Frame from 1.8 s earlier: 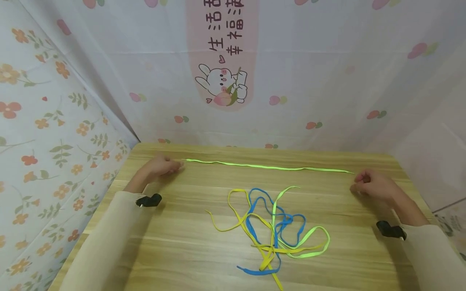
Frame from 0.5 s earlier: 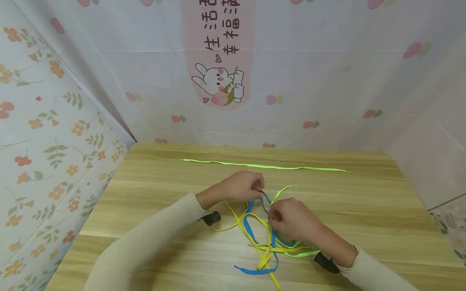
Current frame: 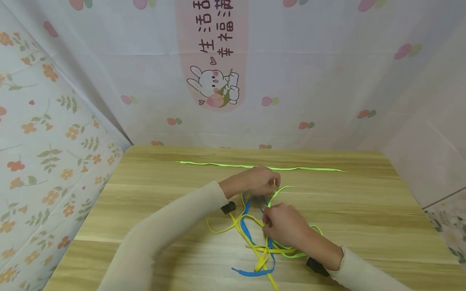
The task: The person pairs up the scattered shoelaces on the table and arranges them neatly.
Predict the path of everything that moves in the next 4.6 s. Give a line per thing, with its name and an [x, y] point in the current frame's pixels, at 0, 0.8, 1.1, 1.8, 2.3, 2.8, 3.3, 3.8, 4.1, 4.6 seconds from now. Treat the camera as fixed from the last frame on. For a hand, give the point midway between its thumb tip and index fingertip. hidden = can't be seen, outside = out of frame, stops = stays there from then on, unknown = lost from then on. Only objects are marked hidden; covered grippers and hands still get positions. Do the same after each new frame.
neon green shoelace: [293, 256] [291, 257] [292, 258] [292, 261] [295, 261] [302, 254] [290, 243] [277, 236] [281, 211] [285, 186]
left hand: [279, 190] [280, 189] [276, 187] [272, 187] [265, 187] [252, 177] [221, 174] [199, 171] [186, 170] [171, 174]
right hand: [268, 228] [270, 231] [271, 232] [275, 237] [276, 228] [291, 213] [330, 199] [370, 192] [393, 188] [417, 191]

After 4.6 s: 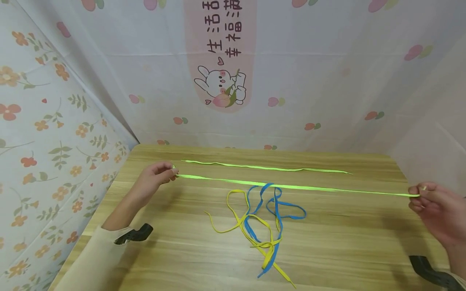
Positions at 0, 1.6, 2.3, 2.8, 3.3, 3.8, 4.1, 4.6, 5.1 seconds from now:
neon green shoelace: [291, 187] [293, 194] [278, 223] [282, 241] [287, 205] [286, 205] [282, 216] [280, 218] [281, 223]
left hand: [178, 173] [163, 176] [172, 212] [156, 224] [143, 192] [169, 188] [175, 196] [176, 205] [174, 220]
right hand: [426, 194] [442, 198] [391, 228] [414, 235] [447, 216] [414, 209] [397, 215] [393, 222] [395, 232]

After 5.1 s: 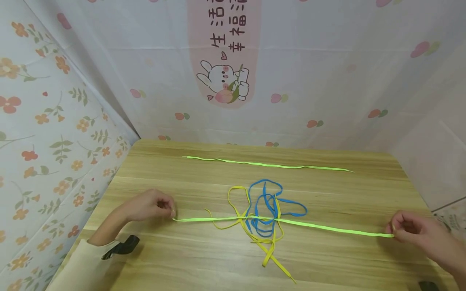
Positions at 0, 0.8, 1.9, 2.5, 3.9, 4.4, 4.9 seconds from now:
neon green shoelace: [282, 221] [285, 215] [287, 231] [284, 233] [279, 243] [280, 245] [287, 252]
left hand: [175, 216] [174, 201] [179, 217] [178, 223] [179, 269] outside outside
right hand: [396, 231] [405, 228] [403, 233] [398, 236] [399, 278] [388, 279] [395, 261]

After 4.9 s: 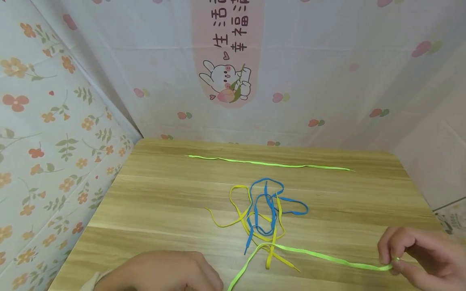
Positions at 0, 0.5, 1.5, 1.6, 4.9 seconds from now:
neon green shoelace: [288, 248] [299, 251] [295, 226] [295, 225] [286, 166]
left hand: outside [197, 267] [178, 190] [177, 189] [176, 159]
right hand: [394, 258] [415, 242] [429, 207] [429, 205] unknown

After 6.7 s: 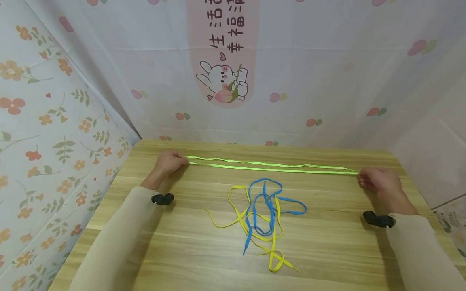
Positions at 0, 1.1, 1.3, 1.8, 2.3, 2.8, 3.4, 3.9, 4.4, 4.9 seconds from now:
left hand: [188, 163] [186, 163] [185, 164] [179, 170] [204, 194] [243, 244] [243, 251] [238, 283] [220, 262] [193, 207]
right hand: [363, 173] [360, 173] [361, 174] [364, 184] [346, 188] [305, 193] [288, 199] [287, 195] stops

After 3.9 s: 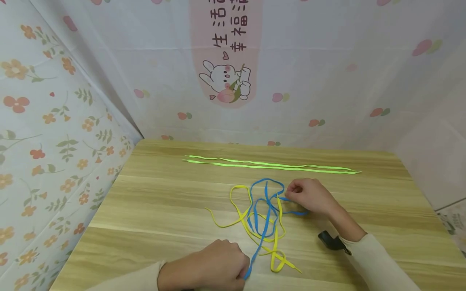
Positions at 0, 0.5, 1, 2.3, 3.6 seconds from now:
blue shoelace: [274, 225] [274, 226] [273, 228] [264, 233] [259, 217]
left hand: [240, 283] [222, 262] [195, 207] [186, 202] [184, 195]
right hand: [289, 195] [286, 194] [287, 194] [270, 188] [311, 177]

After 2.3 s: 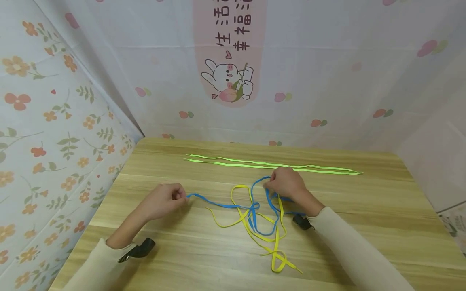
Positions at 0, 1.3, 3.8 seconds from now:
blue shoelace: [265, 233] [259, 217] [295, 155]
left hand: [187, 201] [185, 194] [178, 147]
right hand: [271, 188] [313, 178] unknown

